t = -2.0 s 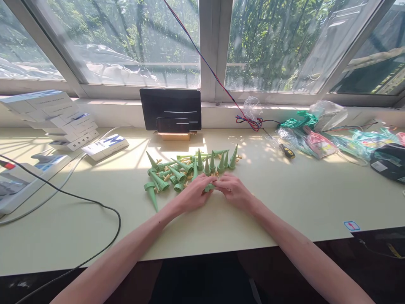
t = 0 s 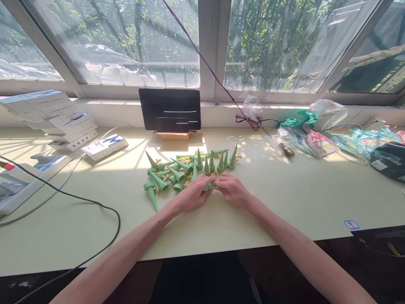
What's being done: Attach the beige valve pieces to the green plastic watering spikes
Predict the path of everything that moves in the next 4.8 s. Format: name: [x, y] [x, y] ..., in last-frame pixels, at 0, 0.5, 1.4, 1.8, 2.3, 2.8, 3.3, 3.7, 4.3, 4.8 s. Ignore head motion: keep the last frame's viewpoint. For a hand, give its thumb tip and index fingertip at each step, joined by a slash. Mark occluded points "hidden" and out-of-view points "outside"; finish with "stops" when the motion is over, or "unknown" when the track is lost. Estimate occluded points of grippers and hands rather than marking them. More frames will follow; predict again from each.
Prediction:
green plastic watering spike: [209, 187] [209, 187] [209, 186] [209, 186] [209, 186] [211, 184] [215, 177] stops
left hand: [211, 189]/[218, 187] [212, 189]/[219, 186] [212, 189]/[217, 187] [211, 189]/[217, 187] [211, 189]/[217, 188] [213, 189]/[220, 181] [217, 188]/[218, 172] [217, 188]/[213, 175] [219, 191]/[217, 177] [217, 190]/[220, 175]
right hand: [216, 185]/[211, 189] [215, 186]/[211, 189] [216, 186]/[211, 188] [215, 186]/[210, 188] [216, 186]/[209, 187] [217, 185]/[210, 182] [221, 178]/[216, 177] [224, 174]/[220, 175] [221, 176]/[219, 180] [213, 187]/[216, 196]

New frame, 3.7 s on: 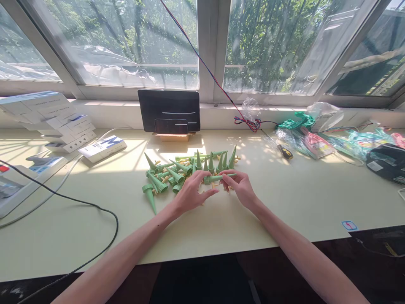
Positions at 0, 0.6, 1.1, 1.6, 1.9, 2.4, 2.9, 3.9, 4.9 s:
left hand: [217, 190]/[212, 177] [219, 193]/[216, 179] [216, 192]/[219, 176] [214, 193]/[220, 178] stops
right hand: [224, 175]/[219, 176] [220, 178]/[218, 181] [212, 189]/[215, 198] [212, 191]/[213, 198] [211, 191]/[212, 197] [212, 189]/[212, 196] stops

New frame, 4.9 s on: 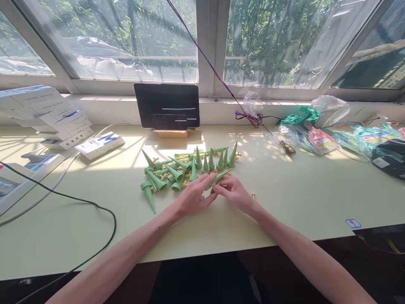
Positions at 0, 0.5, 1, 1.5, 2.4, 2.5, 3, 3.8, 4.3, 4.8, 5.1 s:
green plastic watering spike: [216, 179] [216, 179] [216, 178] [216, 179] [216, 172] [215, 172] [215, 173] [210, 194] stops
left hand: [216, 191]/[220, 177] [216, 191]/[220, 177] [216, 191]/[220, 177] [216, 191]/[220, 177] [213, 184]/[215, 172] [213, 185]/[216, 173] [210, 180]/[212, 171] [198, 176]/[208, 175] [202, 175]/[210, 175] [205, 175]/[209, 175] [205, 176]/[209, 175]
right hand: [213, 186]/[214, 196] [213, 186]/[213, 195] [213, 186]/[213, 195] [213, 186]/[214, 196] [217, 177]/[220, 192] [216, 177]/[220, 191] [215, 180]/[218, 185] [215, 192]/[224, 198] [216, 188]/[217, 196] [217, 185]/[219, 193] [219, 181]/[219, 188]

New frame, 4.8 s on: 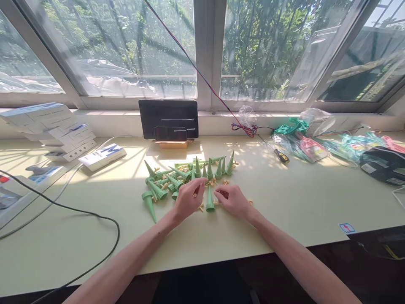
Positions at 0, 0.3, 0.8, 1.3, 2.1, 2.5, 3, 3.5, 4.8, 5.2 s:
beige valve piece: [251, 202] [251, 202] [251, 202] [239, 198] [219, 190] [216, 191] [214, 190] [216, 188] [222, 181] [222, 181]
left hand: [204, 184]/[208, 183] [205, 185]/[209, 184] [206, 186]/[212, 187] [209, 190]/[214, 188] [215, 195]/[217, 190] [213, 193]/[215, 194] [211, 191]/[213, 195] [209, 190]/[210, 196] [211, 194]/[213, 196] [214, 201]/[213, 202]
right hand: [217, 193]/[219, 201] [218, 189]/[218, 196] [249, 189]/[250, 194] [247, 197]/[245, 201] [223, 187]/[218, 187] [222, 188]/[217, 188] [218, 192]/[214, 191] [219, 188]/[217, 189] [226, 183]/[224, 184] [225, 184]/[223, 185]

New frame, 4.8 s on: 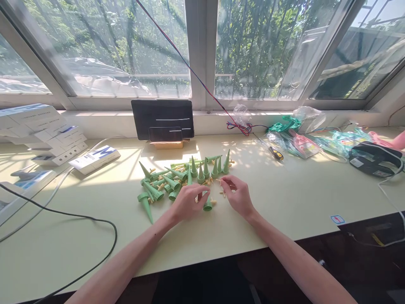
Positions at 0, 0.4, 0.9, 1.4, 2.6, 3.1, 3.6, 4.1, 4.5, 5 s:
green plastic watering spike: [208, 201] [207, 201] [205, 199] [203, 196] [202, 181] stops
beige valve piece: [218, 180] [218, 180] [217, 181] [217, 181] [216, 182] [215, 185] [214, 187] [214, 186] [213, 187] [212, 189]
left hand: [208, 193]/[210, 196] [211, 200]/[210, 201] [211, 203]/[208, 205] [209, 200]/[207, 204] [201, 183]/[204, 180] [202, 184]/[205, 178] [204, 183]/[204, 173] [207, 180]/[206, 184] [209, 184]/[205, 190] [208, 183]/[205, 190]
right hand: [222, 182]/[220, 183] [222, 182]/[220, 184] [220, 182]/[218, 185] [221, 182]/[219, 185] [221, 185]/[218, 186] [220, 189]/[216, 188] stops

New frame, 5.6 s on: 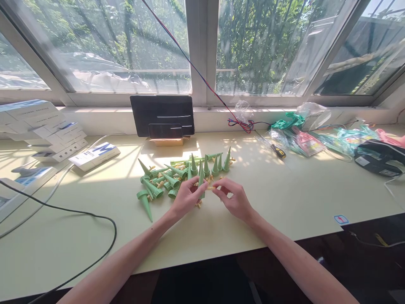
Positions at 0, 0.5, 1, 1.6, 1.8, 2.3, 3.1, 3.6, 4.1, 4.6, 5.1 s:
right hand: [214, 190]/[212, 190] [213, 191]/[211, 191] [213, 191]/[211, 192] [214, 190]/[213, 193] [215, 189]/[213, 194] [212, 192]/[213, 195] [211, 194]/[209, 192] [212, 192]/[214, 200] [211, 195]/[208, 193] [212, 194]/[210, 193] [211, 195]/[211, 194]

